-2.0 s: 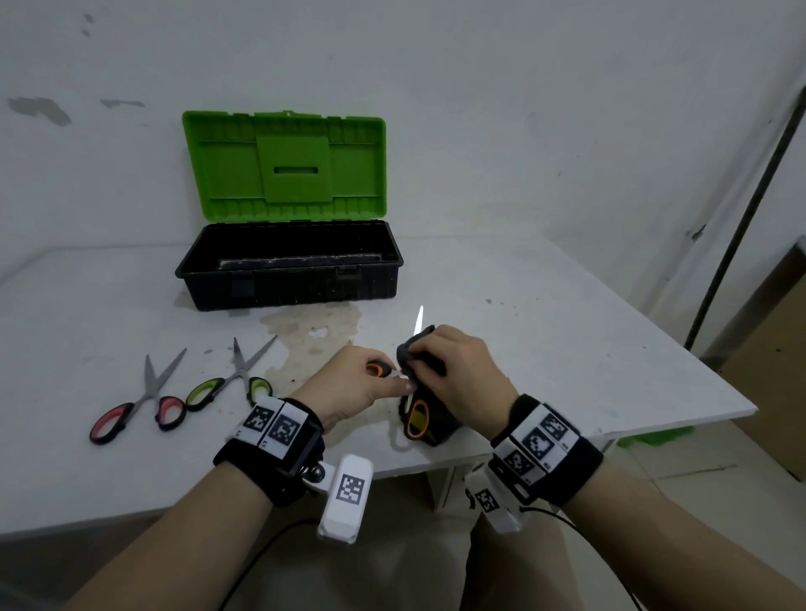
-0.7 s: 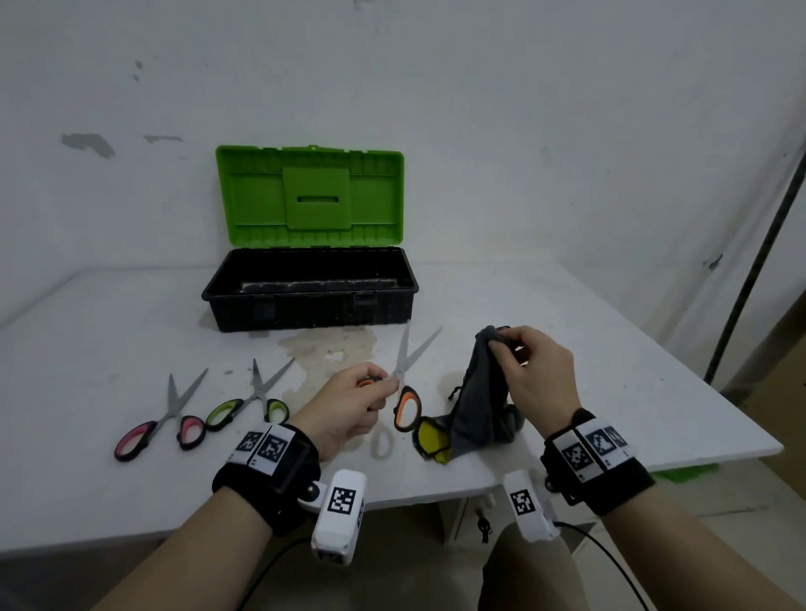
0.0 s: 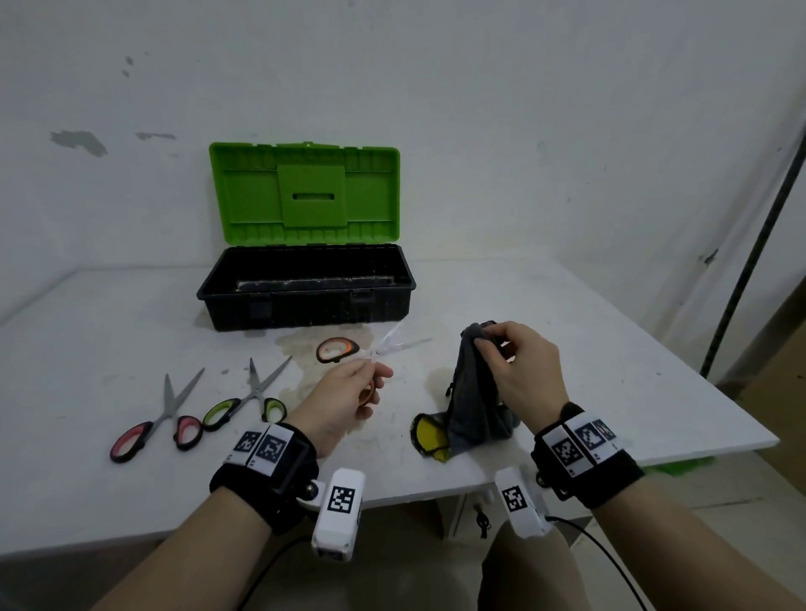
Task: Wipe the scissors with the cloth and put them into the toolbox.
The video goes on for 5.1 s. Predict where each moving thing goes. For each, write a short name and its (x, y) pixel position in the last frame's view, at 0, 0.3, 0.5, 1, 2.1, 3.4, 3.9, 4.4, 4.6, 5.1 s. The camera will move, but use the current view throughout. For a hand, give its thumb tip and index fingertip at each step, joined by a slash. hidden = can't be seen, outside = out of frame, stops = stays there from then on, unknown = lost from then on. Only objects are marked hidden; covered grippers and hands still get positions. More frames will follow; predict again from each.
orange-handled scissors: (373, 354) (376, 358) (384, 365) (367, 360) (380, 361) (351, 347) (392, 348) (381, 345) (374, 350) (394, 364)
gray and yellow cloth: (470, 401) (464, 403) (461, 402) (462, 405) (441, 407) (452, 402) (431, 398) (434, 393) (447, 388) (431, 408)
left hand: (370, 365)/(389, 377) (378, 369)/(390, 374) (392, 377)/(390, 374) (361, 349)/(368, 359) (371, 345)/(379, 362) (337, 328)/(351, 342) (385, 338)/(393, 353) (368, 337)/(378, 349) (360, 339)/(370, 349) (390, 352)/(400, 366)
right hand: (480, 339)/(479, 339) (467, 345)/(465, 345) (462, 347)/(460, 347) (461, 352)/(459, 350) (435, 357)/(433, 352) (466, 341)/(467, 344) (442, 347)/(444, 355) (454, 331)/(455, 335) (481, 323)/(472, 316) (425, 358)/(425, 358)

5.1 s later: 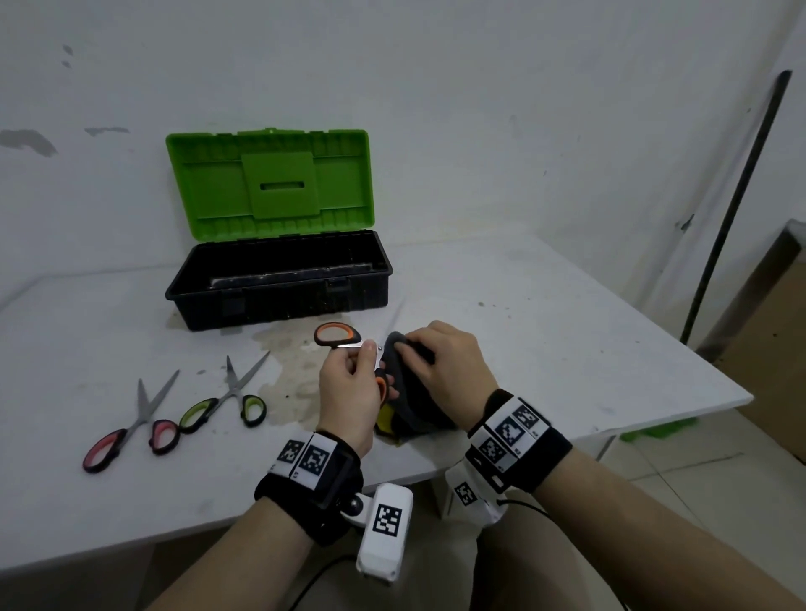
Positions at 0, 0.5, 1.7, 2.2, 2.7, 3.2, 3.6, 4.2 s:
orange-handled scissors: (370, 352) (371, 354) (367, 342) (354, 345) (367, 353) (385, 366) stops
gray and yellow cloth: (411, 393) (413, 390) (433, 386) (438, 383) (430, 396) (424, 395) (456, 381) (456, 385)
left hand: (366, 340)/(376, 353) (368, 344)/(378, 355) (358, 332)/(367, 343) (342, 336)/(352, 346) (357, 343)/(364, 358) (386, 351)/(392, 370) (379, 356)/(385, 371) (384, 358)/(387, 375)
right hand: (401, 343)/(402, 343) (406, 348)/(399, 338) (430, 331)/(427, 325) (458, 323)/(453, 311) (440, 339)/(438, 342) (403, 366)/(401, 355) (463, 313)/(462, 314) (458, 321)/(456, 321)

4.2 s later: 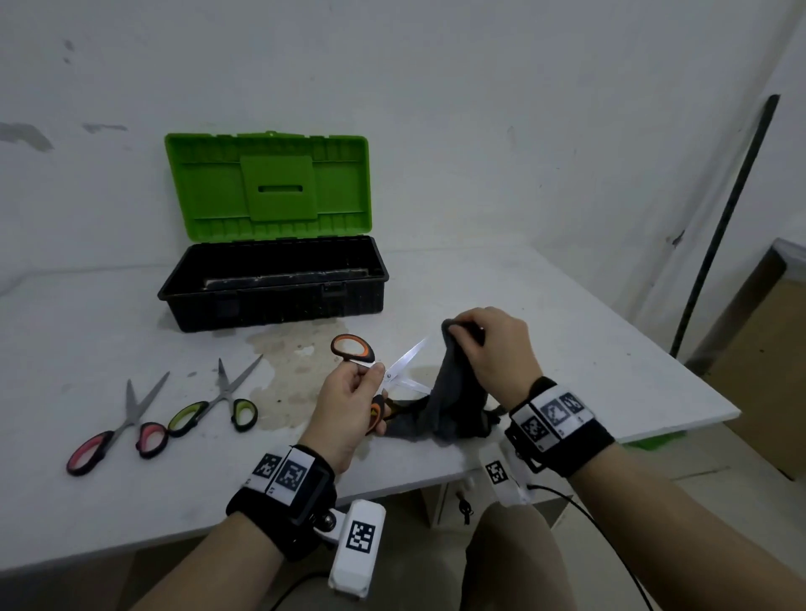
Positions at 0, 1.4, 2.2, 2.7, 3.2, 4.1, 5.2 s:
orange-handled scissors: (383, 378) (380, 380) (374, 381) (385, 385) (387, 384) (374, 383) (354, 357)
gray and yellow cloth: (450, 393) (450, 394) (406, 407) (421, 411) (424, 410) (408, 412) (446, 410)
left hand: (378, 365)/(382, 382) (378, 368)/(381, 384) (344, 348)/(370, 372) (342, 349)/(365, 376) (347, 348)/(368, 371) (338, 346)/(360, 368) (303, 338)/(329, 350)
right hand: (454, 330)/(452, 329) (458, 324)/(456, 326) (393, 372)/(389, 362) (410, 354)/(405, 355) (419, 358)/(411, 358) (404, 367)/(398, 366) (446, 350)/(447, 352)

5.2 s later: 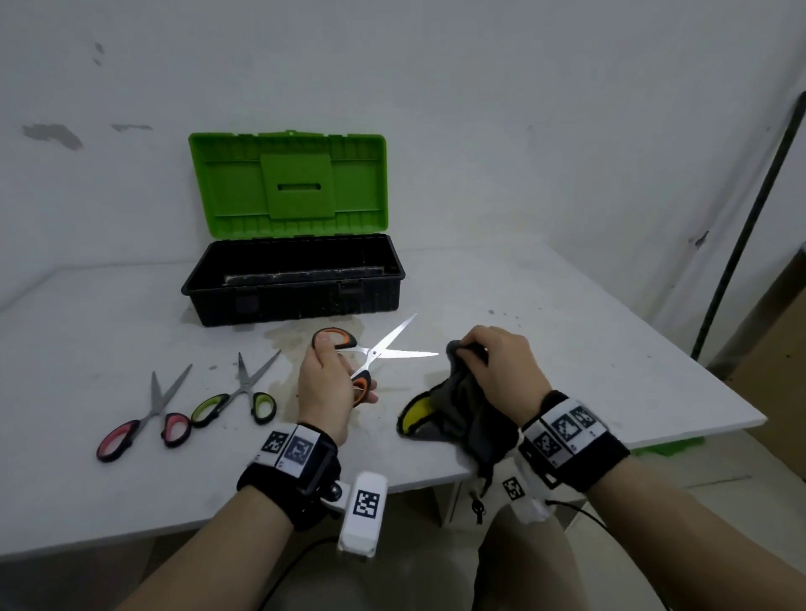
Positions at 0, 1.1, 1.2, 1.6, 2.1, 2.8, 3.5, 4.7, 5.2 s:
orange-handled scissors: (370, 354) (397, 318) (397, 313) (399, 313) (379, 264) (326, 265) hidden hidden hidden
green-handled scissors: (243, 391) (243, 391) (243, 391) (243, 391) (243, 391) (243, 391) (243, 391) (251, 383) (335, 365)
gray and yellow cloth: (461, 408) (436, 399) (436, 399) (436, 399) (436, 399) (436, 399) (436, 399) (440, 385) (431, 385)
left hand: (322, 334)/(346, 347) (360, 317)/(379, 309) (361, 317)/(366, 313) (381, 329)/(377, 324) (368, 295)/(366, 292) (195, 284)/(204, 284) (193, 284)/(200, 283) (233, 393)/(227, 397) (336, 375)/(331, 388)
right hand: (462, 349)/(463, 351) (399, 331)/(401, 330) (407, 327)/(404, 325) (408, 316)/(410, 314) (377, 284)/(395, 296) (318, 265)/(345, 262) (334, 285)/(346, 278) (434, 380)/(452, 365) (438, 323)/(437, 323)

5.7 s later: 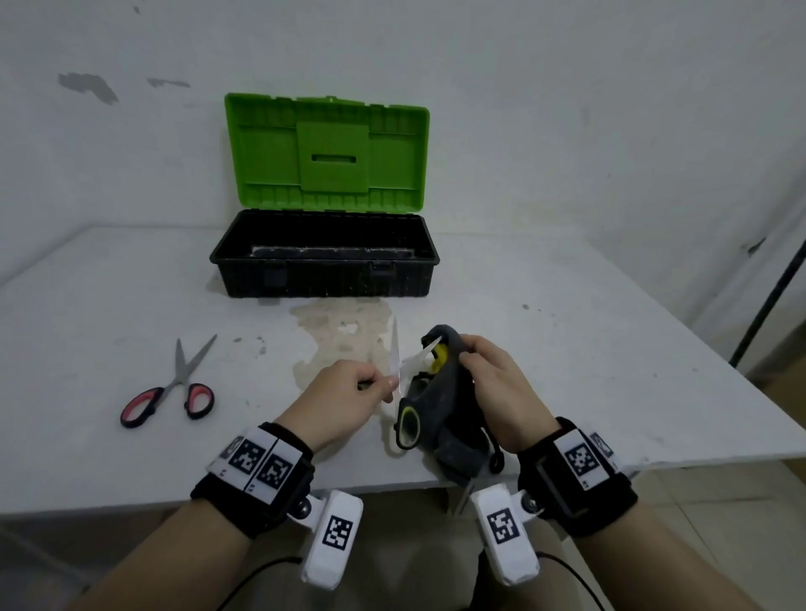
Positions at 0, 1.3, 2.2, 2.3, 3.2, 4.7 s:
green-handled scissors: (399, 382) (415, 390) (422, 388) (414, 384) (425, 379) (405, 387)
gray and yellow cloth: (447, 406) (455, 422) (477, 415) (480, 415) (468, 419) (500, 422)
left hand: (398, 372)/(391, 397) (433, 398)/(410, 395) (436, 409)/(409, 409) (432, 403)/(405, 404) (441, 398)/(408, 398) (419, 412)/(390, 405)
right hand: (461, 355)/(442, 346) (430, 375)/(425, 363) (487, 343)/(486, 342) (481, 350)/(481, 347) (446, 369)/(442, 360) (495, 349)/(491, 343)

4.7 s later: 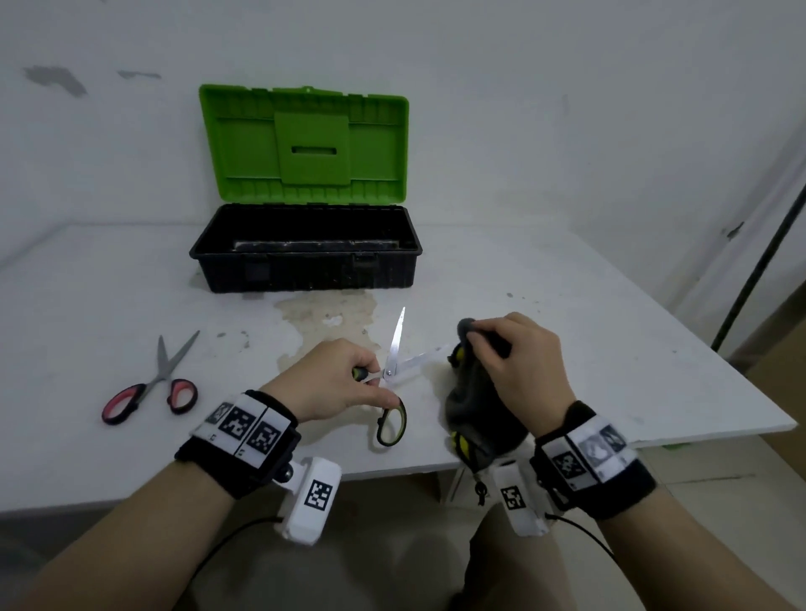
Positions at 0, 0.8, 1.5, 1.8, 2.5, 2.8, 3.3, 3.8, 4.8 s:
green-handled scissors: (388, 375) (391, 401) (395, 396) (398, 390) (402, 393) (408, 398) (418, 362) (414, 374) (415, 368)
gray and yellow cloth: (479, 406) (458, 419) (468, 416) (472, 435) (462, 446) (466, 424) (476, 440) (453, 435) (452, 427)
left hand: (402, 400)/(373, 394) (397, 433)/(362, 413) (401, 427)/(370, 408) (406, 420)/(375, 403) (414, 423)/(389, 401) (417, 427)/(390, 400) (383, 356)/(391, 356) (394, 326)/(396, 352) (390, 325)/(394, 345)
right hand: (475, 335)/(471, 330) (440, 344)/(435, 343) (459, 332)/(457, 328) (429, 378)/(422, 369) (411, 396)/(405, 390) (456, 340)/(450, 337) (456, 362)/(451, 353) (414, 364)/(411, 361) (437, 359)/(431, 358)

